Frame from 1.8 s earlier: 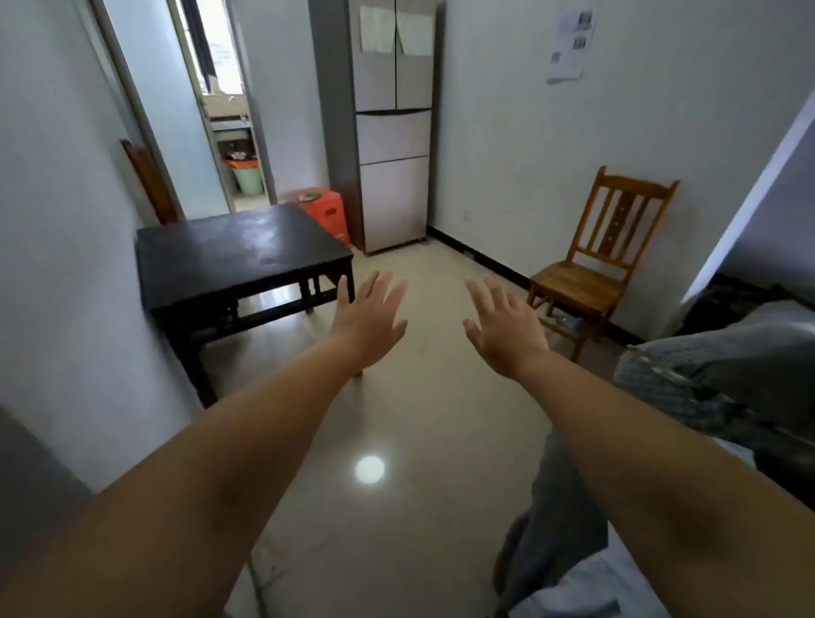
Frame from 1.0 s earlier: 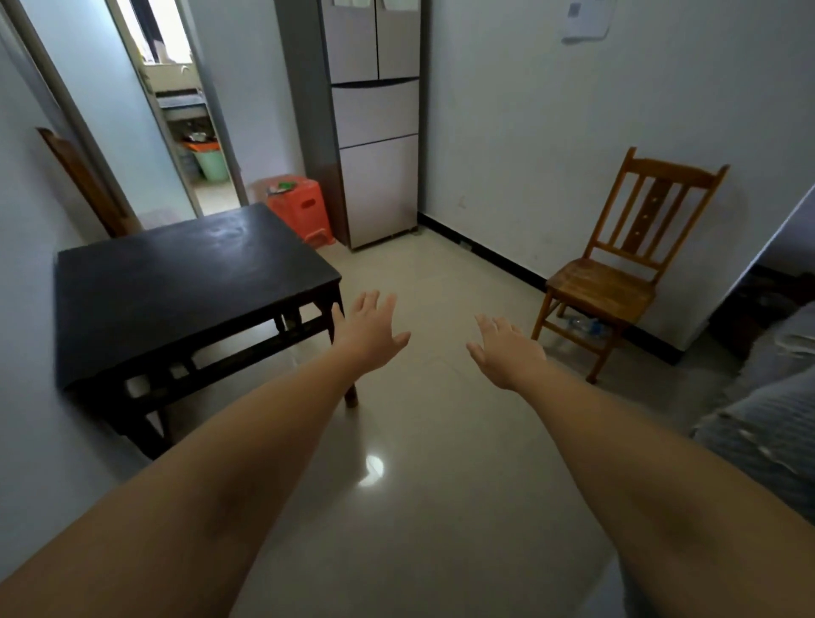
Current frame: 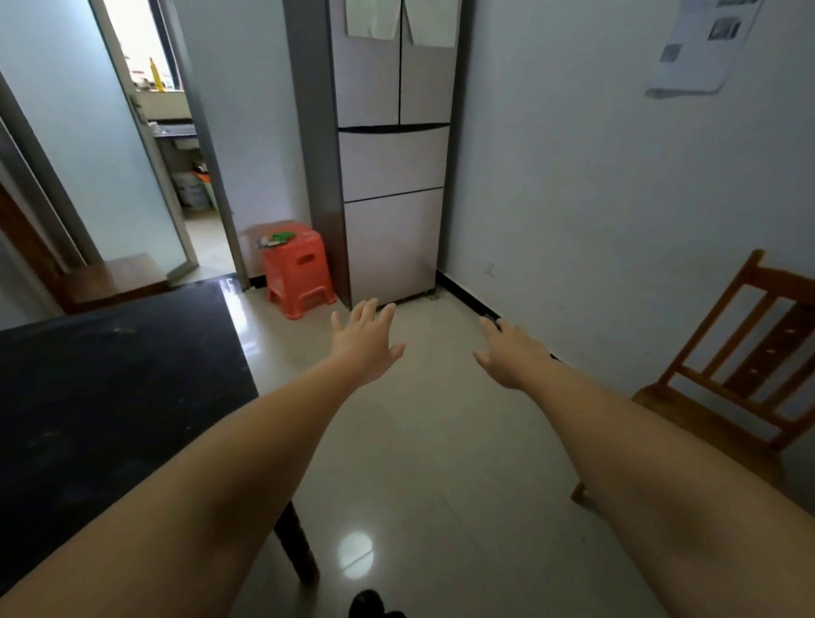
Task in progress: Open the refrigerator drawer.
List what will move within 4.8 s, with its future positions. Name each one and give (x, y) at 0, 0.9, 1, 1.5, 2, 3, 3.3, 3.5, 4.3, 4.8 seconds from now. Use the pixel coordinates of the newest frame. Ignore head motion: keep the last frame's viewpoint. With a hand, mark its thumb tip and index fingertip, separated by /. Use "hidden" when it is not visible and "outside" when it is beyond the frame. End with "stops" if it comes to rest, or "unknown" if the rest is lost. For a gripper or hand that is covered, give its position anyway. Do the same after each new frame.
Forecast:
refrigerator middle door: (395, 162) (395, 162) (395, 162) (395, 162) (395, 162) (400, 161) (404, 165) (410, 167) (472, 183) (484, 181)
left hand: (403, 341)/(392, 299) (385, 198)/(375, 183) (386, 190)/(376, 175) (370, 165)/(361, 154) (359, 151)/(347, 146) (355, 149)/(347, 152) (374, 155)/(369, 162) (384, 148)/(384, 153) (469, 151)/(479, 135) (490, 151)/(500, 135)
right hand: (475, 347)/(485, 315) (423, 201)/(426, 188) (425, 191)/(428, 179) (398, 167)/(400, 158) (375, 146)/(377, 138) (373, 140)/(375, 140) (392, 139)/(395, 147) (407, 141)/(409, 149) (478, 146)/(489, 139) (503, 142)/(511, 137)

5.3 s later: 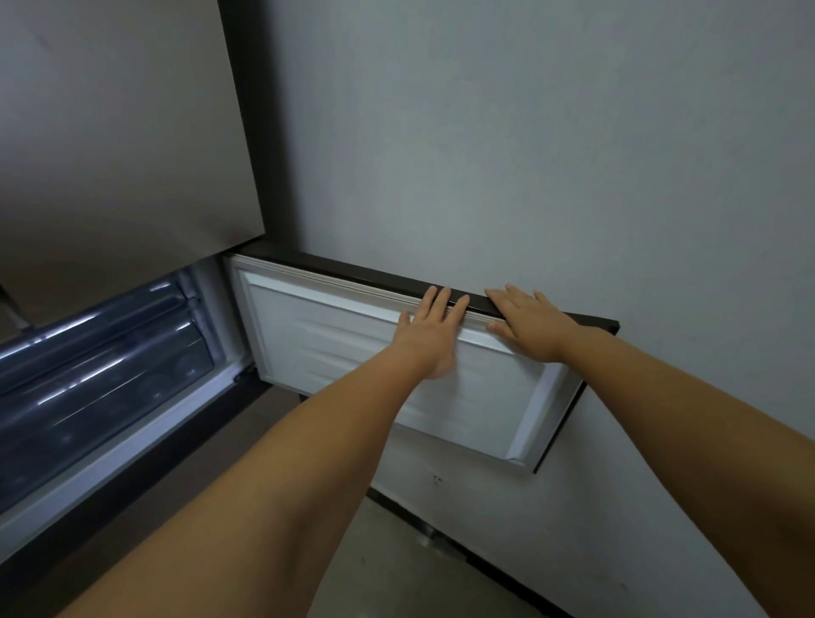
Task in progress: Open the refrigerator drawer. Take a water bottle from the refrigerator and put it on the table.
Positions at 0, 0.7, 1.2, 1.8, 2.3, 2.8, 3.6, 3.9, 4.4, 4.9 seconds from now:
refrigerator middle door: (407, 363) (370, 320) stops
clear plastic refrigerator drawer: (102, 408) (102, 408) (113, 432) (109, 431) (139, 456) (145, 464) (121, 471) stops
red-label water bottle: hidden hidden hidden hidden (133, 441) (133, 441) (162, 426) (167, 430) (149, 435) (154, 403)
blue-label water bottle: hidden hidden hidden (196, 400) (196, 400) (196, 400) (201, 403) (211, 409) (203, 387) (225, 371)
left hand: (449, 346)/(462, 291) (133, 418)/(142, 417) unknown
right hand: (491, 322)/(490, 290) (225, 390)/(213, 408) (139, 352)/(138, 350) (161, 371)/(149, 369) (237, 424)/(220, 418) (248, 430)/(232, 431) (197, 384)/(209, 395) (183, 397)/(230, 403) (179, 365)/(211, 375) (198, 351)/(208, 364)

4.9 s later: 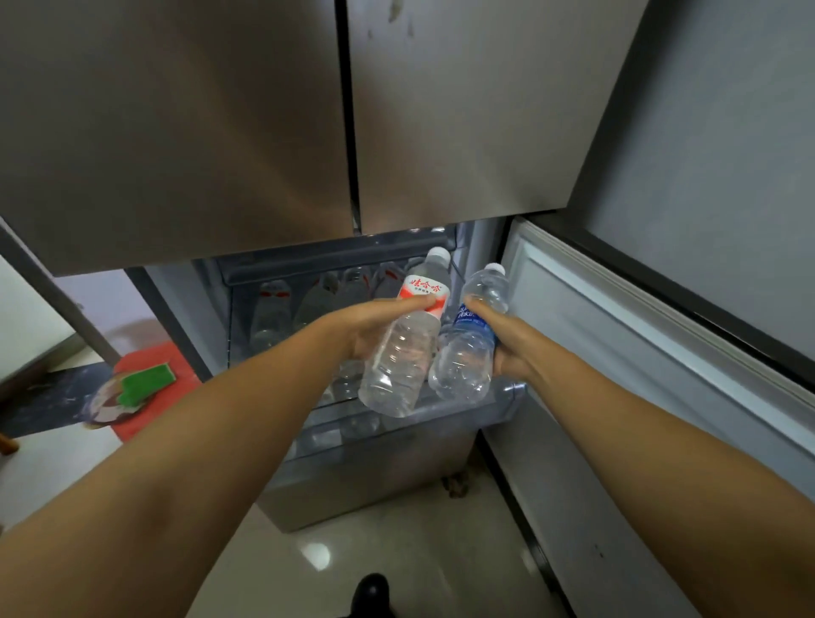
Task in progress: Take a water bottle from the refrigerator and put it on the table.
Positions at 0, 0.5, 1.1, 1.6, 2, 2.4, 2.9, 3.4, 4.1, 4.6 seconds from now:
red-label water bottle: (407, 335) (490, 411) (518, 531) outside outside hidden hidden hidden hidden hidden
blue-label water bottle: (469, 335) (581, 437) outside outside hidden hidden hidden hidden hidden hidden
left hand: (440, 303)/(435, 324) (531, 405)/(504, 373) (557, 555)/(549, 503) outside unknown
right hand: (455, 304)/(453, 317) (548, 416)/(591, 387) outside outside unknown

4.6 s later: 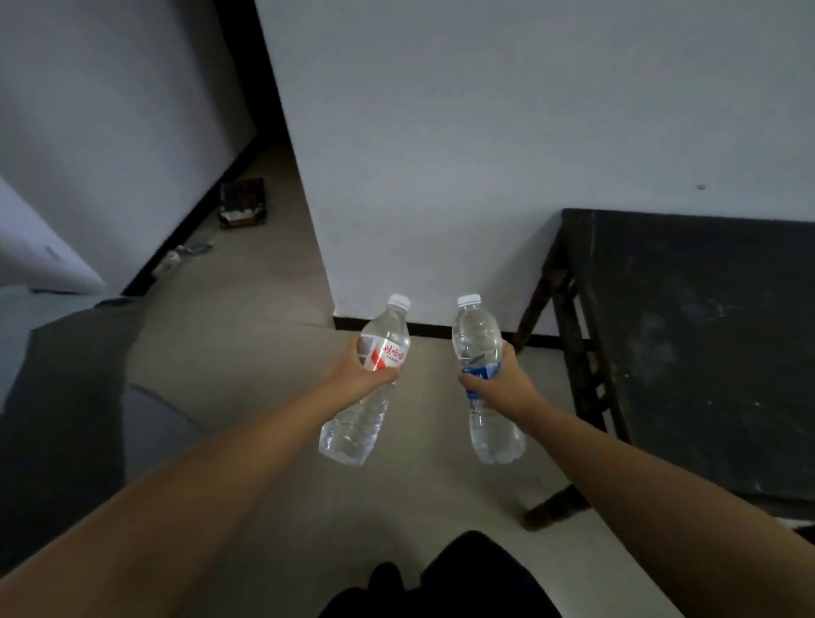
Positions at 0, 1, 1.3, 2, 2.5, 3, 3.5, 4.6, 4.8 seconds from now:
red-label water bottle: (367, 382) (606, 218) (688, 213) outside outside outside outside hidden hidden
blue-label water bottle: (485, 381) (682, 255) (754, 253) outside outside outside outside hidden hidden
left hand: (402, 369)/(378, 342) (632, 217)/(617, 206) (715, 218)/(703, 213) outside outside (760, 219)/(764, 214) (627, 208)/(627, 204) (283, 172)/(274, 174) (209, 191)/(195, 195)
right hand: (459, 382)/(484, 342) (665, 244)/(699, 244) (738, 245)/(781, 253) outside outside (808, 253)/(799, 264) (680, 230)/(678, 243) (326, 160)/(328, 165) (258, 166)/(257, 169)

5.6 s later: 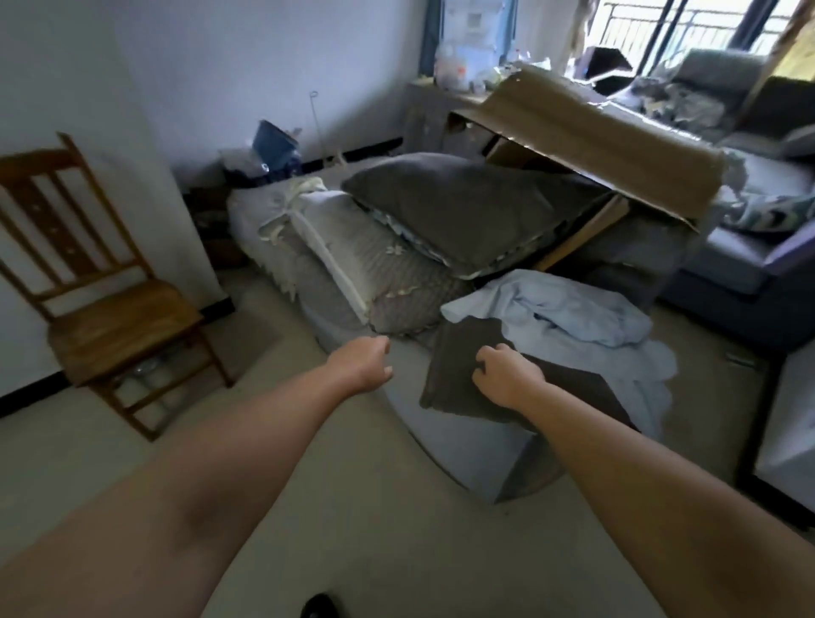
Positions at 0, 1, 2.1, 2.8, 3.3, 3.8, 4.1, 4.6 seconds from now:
left hand: (391, 363)/(383, 346) (33, 287)/(25, 283) outside outside outside unknown
right hand: (476, 363)/(478, 356) (96, 256)/(105, 261) outside outside outside unknown

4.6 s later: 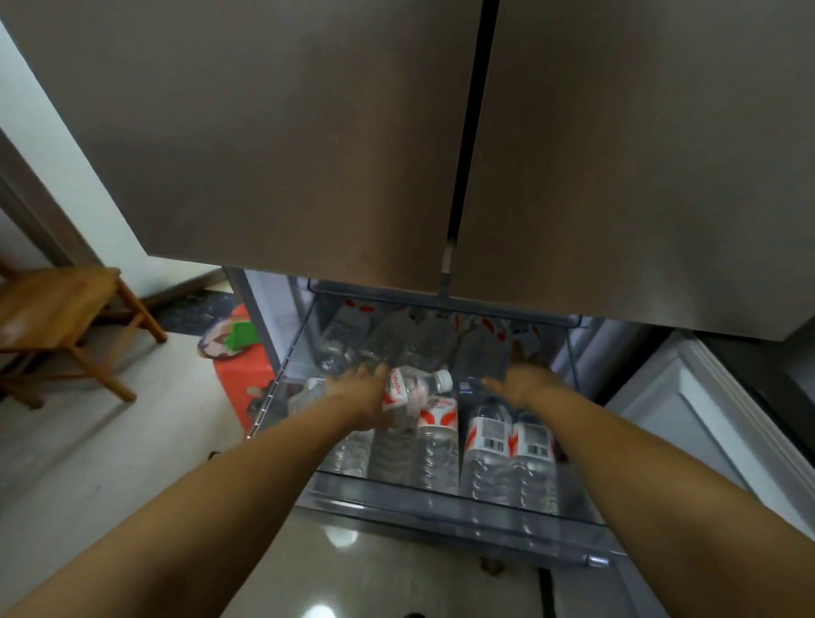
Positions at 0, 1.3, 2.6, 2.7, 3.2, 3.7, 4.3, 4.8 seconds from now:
red-label water bottle: (376, 395) (410, 411) (507, 515) (525, 576) outside hidden hidden hidden
red-label water bottle: (534, 461) (532, 426) outside outside outside hidden hidden hidden
left hand: (399, 419)/(384, 362) (418, 448)/(419, 376) (555, 548)/(547, 477) outside/(568, 533) outside unknown
right hand: (478, 376)/(496, 368) (488, 402)/(558, 380) (642, 596)/(694, 596) outside outside unknown

